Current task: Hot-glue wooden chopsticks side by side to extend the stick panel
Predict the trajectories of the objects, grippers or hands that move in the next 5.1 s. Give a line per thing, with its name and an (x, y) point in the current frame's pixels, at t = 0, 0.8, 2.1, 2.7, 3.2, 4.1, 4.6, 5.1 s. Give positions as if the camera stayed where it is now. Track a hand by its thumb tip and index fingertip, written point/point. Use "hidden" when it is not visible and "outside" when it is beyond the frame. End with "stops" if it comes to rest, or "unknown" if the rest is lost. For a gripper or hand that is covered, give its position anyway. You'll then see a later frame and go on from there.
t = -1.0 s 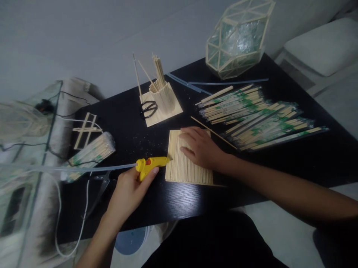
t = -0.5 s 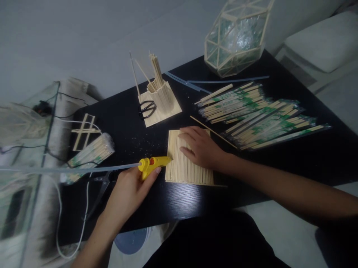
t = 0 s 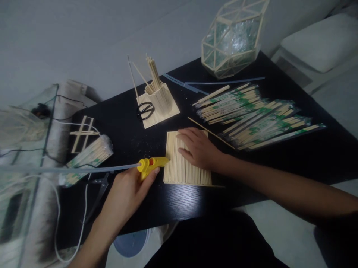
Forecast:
yellow hot glue gun: (150, 164) (151, 174) (155, 168) (148, 159) (149, 156) (140, 151) (138, 144) (136, 142)
left hand: (158, 169)/(143, 186) (158, 179)/(141, 199) (160, 173)/(145, 191) (153, 160)/(146, 176) (154, 157)/(148, 172) (145, 151)/(146, 172) (143, 145)/(152, 149) (140, 143)/(147, 141)
right hand: (180, 149)/(176, 139) (180, 149)/(175, 139) (180, 149)/(175, 138) (180, 148)/(176, 138) (180, 148)/(176, 138) (181, 147)/(176, 136) (177, 147)/(171, 136) (178, 140)/(169, 131)

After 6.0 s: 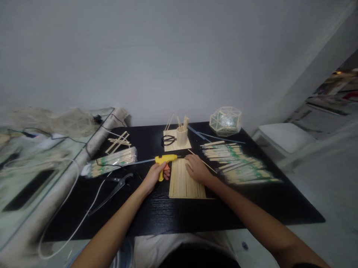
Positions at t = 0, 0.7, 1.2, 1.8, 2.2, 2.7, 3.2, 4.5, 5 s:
yellow hot glue gun: (164, 160) (163, 159) (159, 157) (157, 156) (159, 157) (160, 159) (164, 163) stops
left hand: (169, 160)/(169, 170) (168, 160)/(166, 170) (164, 159)/(162, 168) (162, 158)/(160, 166) (164, 160)/(162, 167) (166, 162)/(164, 167) (167, 164)/(163, 174) (168, 166)/(162, 176) (166, 167)/(160, 178)

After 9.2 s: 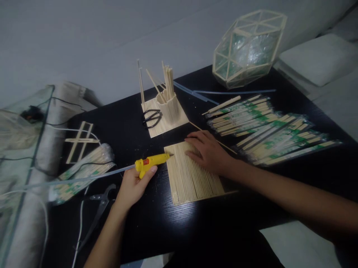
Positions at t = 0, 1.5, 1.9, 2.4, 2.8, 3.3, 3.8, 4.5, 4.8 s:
yellow hot glue gun: (150, 162) (149, 164) (149, 163) (151, 163) (151, 167) (150, 166) (150, 168) (150, 168) (152, 171)
left hand: (154, 168)/(150, 180) (154, 170)/(150, 181) (154, 169)/(144, 185) (156, 169)/(153, 177) (156, 173)/(152, 182) (155, 172)/(153, 182) (155, 173)/(151, 184) (154, 173)/(148, 185) (155, 177)/(145, 189)

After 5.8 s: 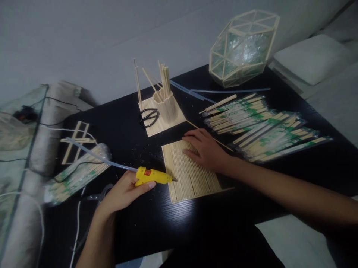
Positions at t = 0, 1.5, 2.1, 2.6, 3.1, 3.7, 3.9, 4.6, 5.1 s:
yellow hot glue gun: (152, 176) (155, 186) (154, 188) (155, 185) (149, 171) (147, 162) (148, 165) (148, 161) (149, 170)
left hand: (153, 183)/(148, 191) (156, 195)/(157, 197) (156, 197)/(158, 197) (156, 193)/(156, 196) (153, 177)/(149, 186) (154, 168)/(146, 183) (155, 171)/(143, 192) (155, 163)/(150, 182) (156, 176)/(149, 187)

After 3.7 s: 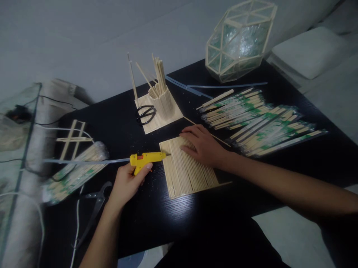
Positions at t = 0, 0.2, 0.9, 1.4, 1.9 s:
yellow hot glue gun: (145, 159) (146, 162) (146, 158) (146, 167) (146, 166)
left hand: (152, 165)/(144, 180) (153, 168)/(141, 189) (153, 160)/(148, 179) (153, 172)/(147, 184) (154, 169)/(149, 182)

